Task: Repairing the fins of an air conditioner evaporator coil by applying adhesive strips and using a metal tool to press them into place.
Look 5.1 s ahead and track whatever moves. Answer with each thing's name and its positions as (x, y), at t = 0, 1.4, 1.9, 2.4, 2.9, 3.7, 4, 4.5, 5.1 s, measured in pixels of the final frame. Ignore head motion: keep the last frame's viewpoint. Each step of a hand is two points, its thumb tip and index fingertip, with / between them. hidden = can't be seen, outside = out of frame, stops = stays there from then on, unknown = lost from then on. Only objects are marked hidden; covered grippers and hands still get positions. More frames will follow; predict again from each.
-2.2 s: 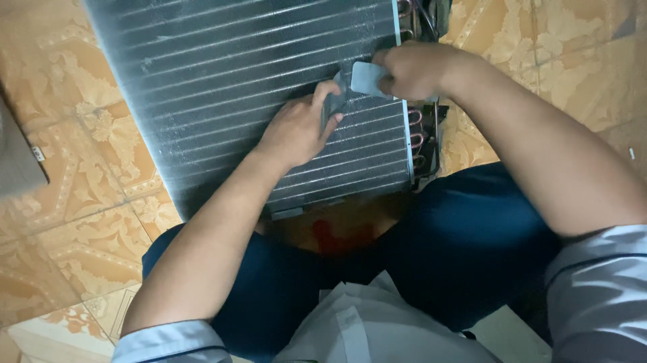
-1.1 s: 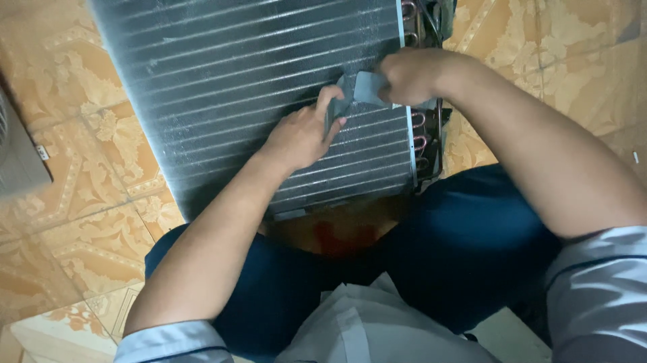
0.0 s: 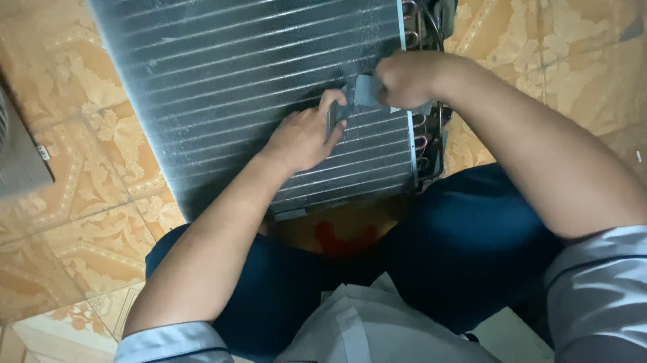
bent grey metal strip: (337, 111) (332, 110) (332, 108) (333, 108) (334, 110) (322, 102) (312, 113) (264, 134) (301, 176)
grey metal strip with light band: (392, 96) (390, 97) (390, 91) (391, 93) (391, 92) (395, 94) (398, 96) (398, 97) (408, 83)
left hand: (336, 124)/(336, 106) (334, 123)/(337, 99) (334, 120)/(336, 98) (335, 122)/(338, 99) (336, 121)/(338, 98) (326, 117)/(326, 92) (310, 127)/(313, 100) (265, 157)/(265, 129) (303, 184)/(303, 164)
right hand: (388, 100)/(400, 98) (392, 102)/(393, 96) (388, 93)/(397, 89) (391, 95)/(400, 97) (393, 92)/(398, 90) (394, 99)/(405, 97) (397, 97)/(410, 101) (390, 96)/(399, 98) (408, 86)/(408, 83)

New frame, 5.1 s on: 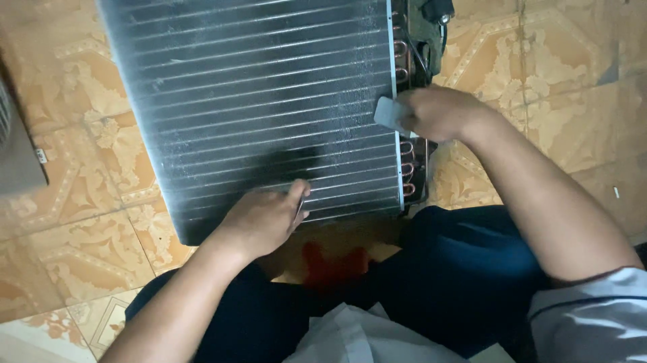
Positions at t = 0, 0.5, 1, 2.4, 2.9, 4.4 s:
bent grey metal strip: (299, 205) (296, 204) (298, 183) (297, 87) (317, 93) (331, 88)
grey metal strip with light band: (406, 120) (416, 123) (413, 125) (395, 70) (397, 72) (379, 88)
left hand: (301, 213)/(302, 192) (299, 217)/(295, 195) (305, 203)/(301, 177) (311, 85)/(297, 79) (331, 91)/(324, 74) (342, 83)/(337, 56)
right hand: (407, 123)/(407, 119) (411, 128)/(410, 98) (421, 134)/(410, 118) (390, 76)/(380, 49) (376, 70)/(375, 40) (357, 75)/(356, 53)

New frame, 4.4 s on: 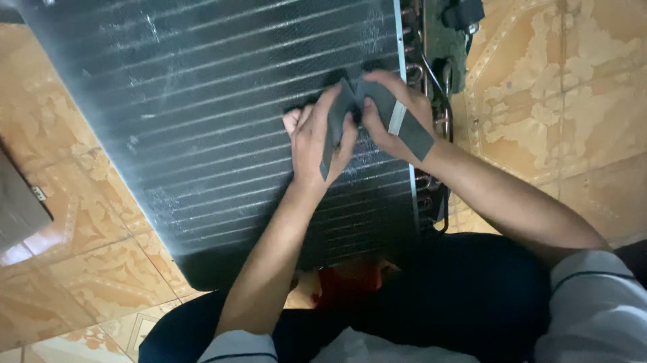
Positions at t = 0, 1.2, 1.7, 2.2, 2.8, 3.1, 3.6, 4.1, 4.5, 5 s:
grey metal strip with light band: (396, 118) (401, 120) (399, 120) (398, 121) (396, 120) (395, 122) (412, 118) (397, 121) stops

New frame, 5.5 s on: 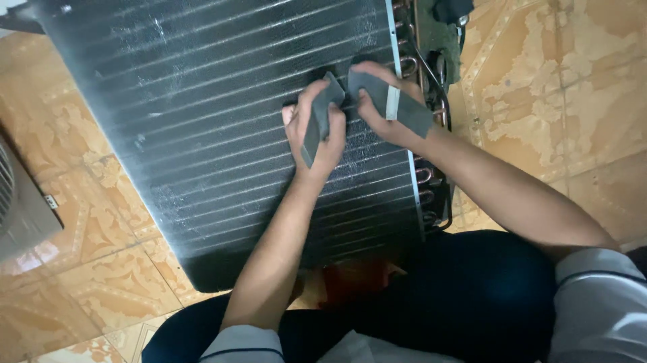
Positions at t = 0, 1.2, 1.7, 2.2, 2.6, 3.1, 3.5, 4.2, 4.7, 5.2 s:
bent grey metal strip: (320, 117) (330, 121) (321, 118) (328, 115) (328, 124) (319, 128) (313, 126) (315, 129) (314, 137) (320, 131)
grey metal strip with light band: (391, 103) (393, 110) (394, 105) (392, 105) (387, 116) (404, 106) (404, 105) (399, 110) (402, 104) (405, 103)
left hand: (333, 109)/(326, 84) (339, 109)/(339, 85) (333, 106)/(329, 85) (337, 106)/(338, 84) (338, 112)/(340, 92) (331, 112)/(328, 95) (325, 110)/(325, 102) (329, 113)/(329, 103) (334, 126)/(331, 111) (335, 128)/(335, 108)
right hand: (363, 95)/(359, 65) (364, 100)/(360, 81) (365, 96)/(363, 68) (360, 100)/(359, 83) (355, 99)/(347, 82) (364, 83)/(362, 72) (371, 96)/(368, 76) (369, 106)/(362, 87) (374, 99)/(370, 72) (377, 101)/(373, 74)

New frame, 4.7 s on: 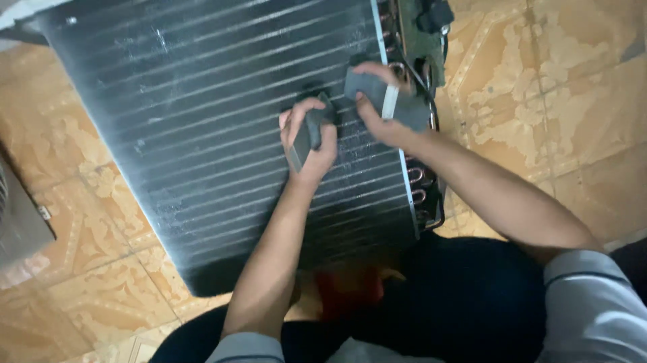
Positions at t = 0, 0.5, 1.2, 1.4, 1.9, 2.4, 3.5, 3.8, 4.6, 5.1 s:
bent grey metal strip: (308, 133) (314, 127) (303, 121) (292, 125) (280, 196) (297, 189) (308, 165) (320, 160) (320, 147) (324, 164)
grey metal strip with light band: (388, 102) (391, 101) (395, 94) (405, 94) (502, 82) (431, 108) (399, 132) (407, 144) (396, 129) (403, 134)
left hand: (327, 123)/(323, 108) (327, 125)/(327, 105) (319, 123)/(317, 105) (314, 123)/(308, 105) (295, 181)/(298, 151) (311, 182)/(304, 139) (300, 160)/(312, 137) (306, 160)/(314, 137) (316, 164)/(322, 146) (313, 181)/(322, 161)
right hand: (363, 98)/(359, 73) (365, 100)/(361, 74) (371, 108)/(364, 78) (380, 106)/(379, 78) (439, 97)/(455, 74) (423, 93)/(422, 86) (413, 139)/(413, 126) (423, 158)/(420, 136) (402, 140)/(407, 122) (412, 148)/(405, 125)

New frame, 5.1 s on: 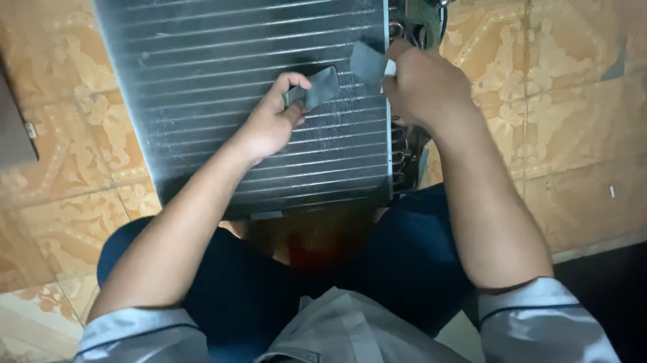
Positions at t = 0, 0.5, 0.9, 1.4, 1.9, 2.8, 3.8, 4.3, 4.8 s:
bent grey metal strip: (311, 91) (311, 102) (313, 98) (313, 97) (299, 82) (310, 103) (314, 100) stops
grey metal strip with light band: (386, 70) (393, 76) (385, 78) (381, 79) (394, 75) (376, 94) (363, 96) (360, 97) (357, 97)
left hand: (299, 107)/(310, 86) (297, 121)/(309, 97) (301, 121)/(311, 97) (302, 118)/(312, 95) (290, 105)/(290, 86) (305, 124)/(312, 105) (308, 123)/(317, 102) (309, 125)/(319, 101) (314, 123)/(323, 99)
right hand: (393, 82)/(389, 63) (399, 86)/(398, 64) (394, 92)/(386, 71) (387, 92)/(383, 67) (407, 85)/(396, 68) (394, 112)/(377, 85) (378, 109)/(367, 90) (372, 113)/(361, 91) (369, 114)/(358, 99)

